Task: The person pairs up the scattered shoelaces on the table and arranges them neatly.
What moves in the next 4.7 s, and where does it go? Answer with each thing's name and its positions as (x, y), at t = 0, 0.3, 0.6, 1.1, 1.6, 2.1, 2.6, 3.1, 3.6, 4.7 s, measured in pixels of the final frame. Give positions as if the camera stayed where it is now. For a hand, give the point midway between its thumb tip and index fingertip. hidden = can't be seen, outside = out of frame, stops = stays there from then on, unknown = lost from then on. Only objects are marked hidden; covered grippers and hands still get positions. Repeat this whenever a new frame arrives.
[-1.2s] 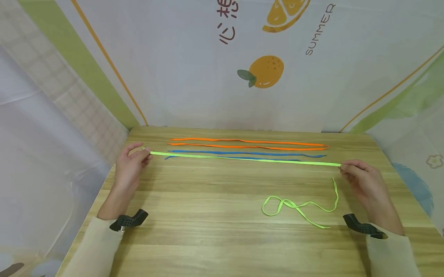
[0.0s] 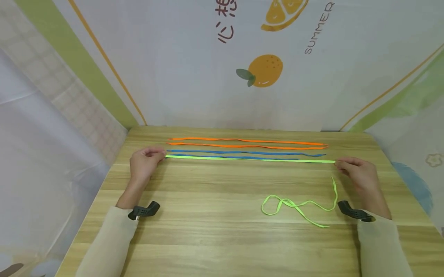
neon green shoelace: (281, 201) (281, 201) (281, 201) (281, 201) (281, 201) (281, 201) (281, 201) (281, 201) (281, 201) (272, 196)
left hand: (161, 152) (162, 156) (162, 159) (165, 160) (165, 160) (163, 159) (163, 159) (162, 158) (198, 168) (308, 221)
right hand: (333, 161) (329, 163) (329, 164) (327, 164) (325, 165) (325, 165) (327, 165) (334, 167) (330, 178) (330, 181)

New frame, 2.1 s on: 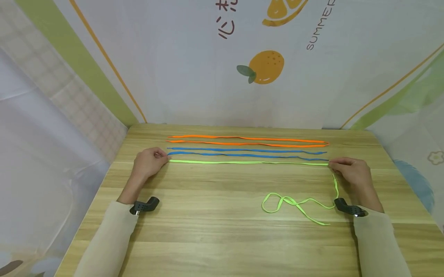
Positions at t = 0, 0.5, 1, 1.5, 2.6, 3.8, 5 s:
neon green shoelace: (282, 199) (282, 199) (282, 199) (282, 199) (273, 194) (331, 208) (266, 181)
left hand: (163, 157) (163, 157) (162, 156) (198, 166) (309, 219) (314, 214) (201, 162)
right hand: (326, 163) (329, 163) (335, 165) (331, 176) (331, 179) stops

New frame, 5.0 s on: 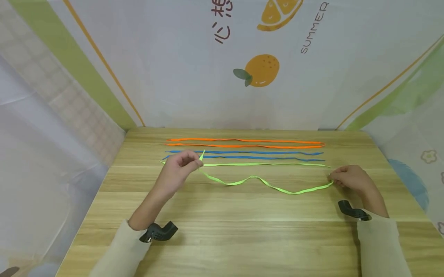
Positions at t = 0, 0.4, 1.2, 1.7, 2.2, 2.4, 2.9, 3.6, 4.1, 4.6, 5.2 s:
neon green shoelace: (264, 182) (256, 184) (246, 155) (247, 154) (247, 154) (247, 154) (247, 158) (246, 166) (246, 170) stops
left hand: (198, 164) (174, 157) (151, 144) (146, 148) (147, 149) (147, 150) (147, 156) (154, 165) (157, 168) stops
right hand: (328, 180) (330, 176) (343, 155) (345, 155) (344, 153) (345, 153) (343, 156) (333, 163) (329, 165) (327, 168) (327, 168)

